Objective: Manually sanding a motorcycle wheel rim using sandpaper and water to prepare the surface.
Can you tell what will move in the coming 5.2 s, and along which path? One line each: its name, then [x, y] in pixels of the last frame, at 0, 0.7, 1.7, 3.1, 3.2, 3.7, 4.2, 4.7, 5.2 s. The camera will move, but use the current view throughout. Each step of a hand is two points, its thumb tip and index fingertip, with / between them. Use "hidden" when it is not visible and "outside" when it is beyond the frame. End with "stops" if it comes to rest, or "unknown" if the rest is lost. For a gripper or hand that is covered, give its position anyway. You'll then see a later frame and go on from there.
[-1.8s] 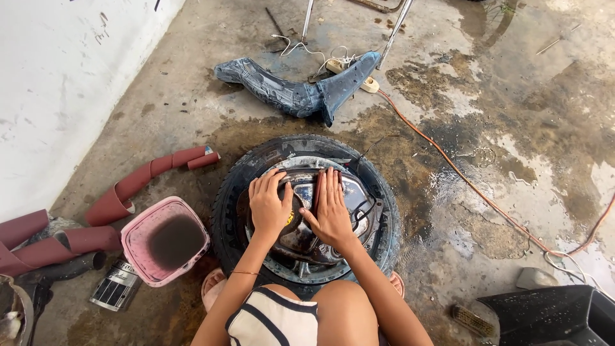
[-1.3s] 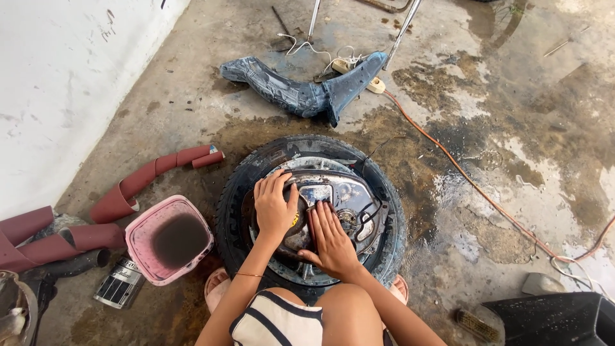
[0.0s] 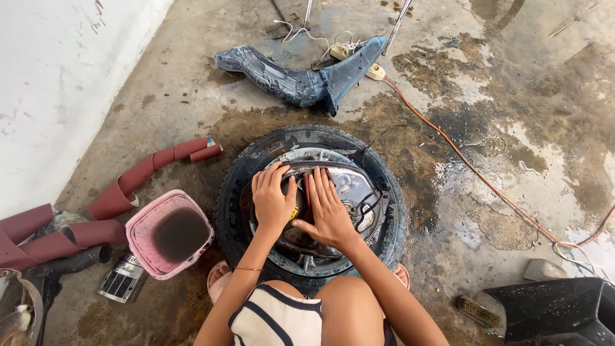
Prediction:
red-brown sandpaper piece: [312, 192] [307, 184] [314, 197] [313, 224] [316, 206] [310, 227] [307, 197] [311, 222] [308, 209]
right hand: [289, 224]/[310, 176] [287, 219]/[304, 166] [294, 230]/[311, 182] [298, 257]/[310, 210] [296, 230]/[314, 189] [297, 267]/[307, 216] [289, 233]/[299, 184] [299, 260]/[307, 210] [282, 226]/[291, 175]

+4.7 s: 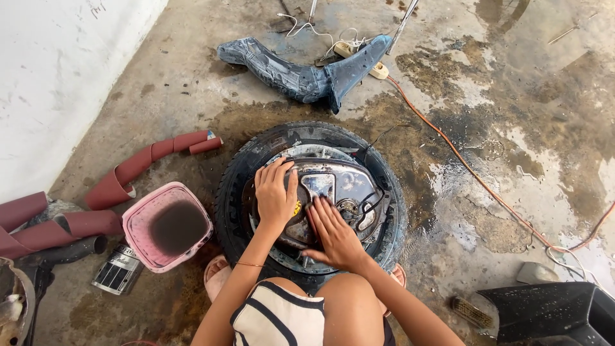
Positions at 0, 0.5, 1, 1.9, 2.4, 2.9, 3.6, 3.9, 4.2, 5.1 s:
red-brown sandpaper piece: [313, 218] [311, 205] [308, 192] [309, 184] [311, 212] [329, 168] [314, 216] [323, 176] [322, 194] [315, 207]
right hand: [300, 256]/[310, 206] [284, 221]/[295, 170] [287, 229]/[302, 179] [289, 217]/[308, 166] [290, 250]/[306, 196] [298, 209]/[320, 168] [296, 246]/[311, 202] [298, 191]/[325, 157] [298, 213]/[325, 175] [296, 239]/[312, 190]

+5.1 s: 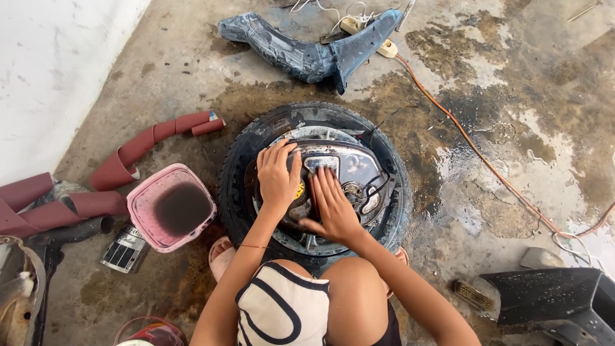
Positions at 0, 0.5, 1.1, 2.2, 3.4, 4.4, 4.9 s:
red-brown sandpaper piece: [317, 192] [312, 171] [317, 183] [352, 140] [360, 158] [328, 181] [326, 180]
right hand: [297, 224]/[313, 176] [297, 202]/[305, 154] [303, 212]/[312, 169] [345, 150]/[349, 132] [401, 157]/[368, 147] [323, 200]/[318, 171] [323, 199]/[320, 170]

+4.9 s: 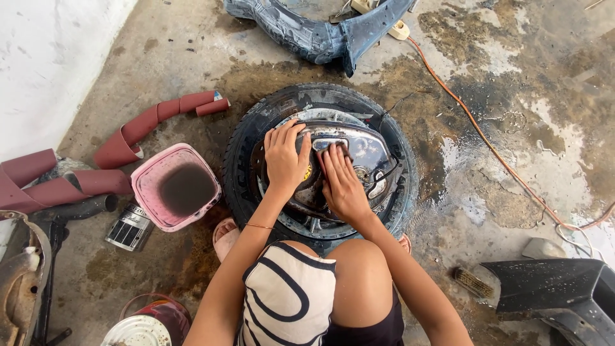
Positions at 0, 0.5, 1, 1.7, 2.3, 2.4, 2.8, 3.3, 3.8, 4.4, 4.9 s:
red-brown sandpaper piece: [330, 161] [331, 143] [330, 167] [327, 172] [332, 172] [330, 161] [331, 178] [341, 150] [341, 156] [343, 166] [342, 162]
left hand: [309, 133]/[304, 126] [308, 132]/[303, 125] [309, 133]/[304, 126] [309, 133]/[304, 126] [308, 133]/[303, 126] [308, 134]/[303, 126] [309, 134]/[304, 127] [309, 133]/[304, 125] [309, 133]/[305, 125] [316, 136]/[306, 126] [319, 139]/[305, 124]
right hand: [326, 181]/[324, 150] [322, 163]/[322, 132] [321, 184]/[321, 156] [323, 188]/[321, 159] [328, 188]/[326, 159] [325, 178]/[323, 149] [329, 193]/[324, 166] [342, 168]/[339, 140] [320, 183]/[321, 152] [319, 197]/[325, 164] [319, 191]/[323, 158]

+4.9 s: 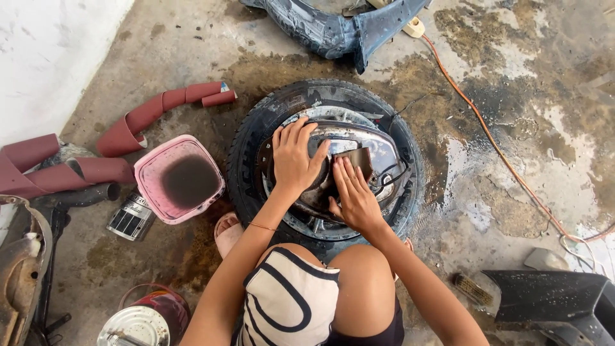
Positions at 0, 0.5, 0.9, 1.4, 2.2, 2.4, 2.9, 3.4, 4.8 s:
red-brown sandpaper piece: [353, 165] [351, 158] [348, 147] [349, 142] [349, 146] [346, 151] [340, 147] [347, 137] [328, 138]
metal fuel tank with yellow cap: [332, 167] [332, 166] [332, 166] [334, 165] [333, 165] [332, 165] [333, 159] [331, 159] [320, 155]
left hand: [331, 141]/[316, 124] [330, 141]/[316, 124] [331, 140]/[315, 121] [332, 140]/[317, 121] [331, 141]/[315, 121] [332, 141]/[316, 120] [331, 139]/[312, 118] [330, 138]/[310, 117] [299, 133]/[306, 122]
right hand: [327, 194]/[333, 161] [330, 191]/[329, 157] [326, 184]/[328, 149] [325, 177]/[328, 141] [315, 175]/[332, 139] [312, 185]/[327, 150] [313, 189]/[325, 146] [322, 169]/[330, 132] [350, 137]/[364, 93]

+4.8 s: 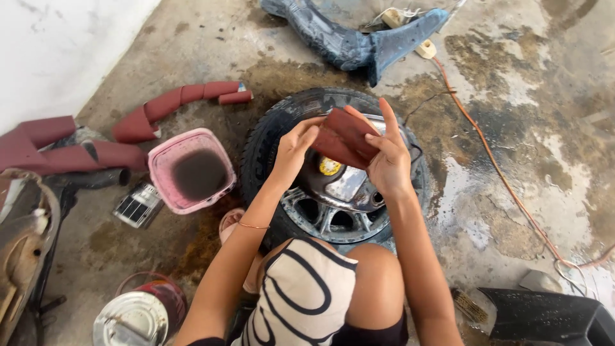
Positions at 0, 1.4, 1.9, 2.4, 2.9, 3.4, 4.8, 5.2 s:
red-brown sandpaper piece: [346, 138] [251, 106] [335, 136] [343, 146] [346, 145] [339, 147] [356, 137] [350, 141]
metal fuel tank with yellow cap: [346, 163] [346, 163] [346, 163] [346, 163] [346, 163] [339, 150] stops
left hand: [320, 131]/[326, 122] [242, 111]/[234, 98] [339, 158]/[347, 152] [337, 173]/[334, 176] [334, 134]/[332, 119] [332, 124]/[323, 106] [344, 134]/[330, 109] [342, 133]/[330, 109]
right hand: [368, 138]/[384, 99] [361, 135]/[352, 122] [374, 154]/[365, 144] [346, 160]/[347, 137] [336, 159]/[342, 135] [316, 168]/[338, 134] [345, 143]/[358, 119] [338, 150]/[350, 123]

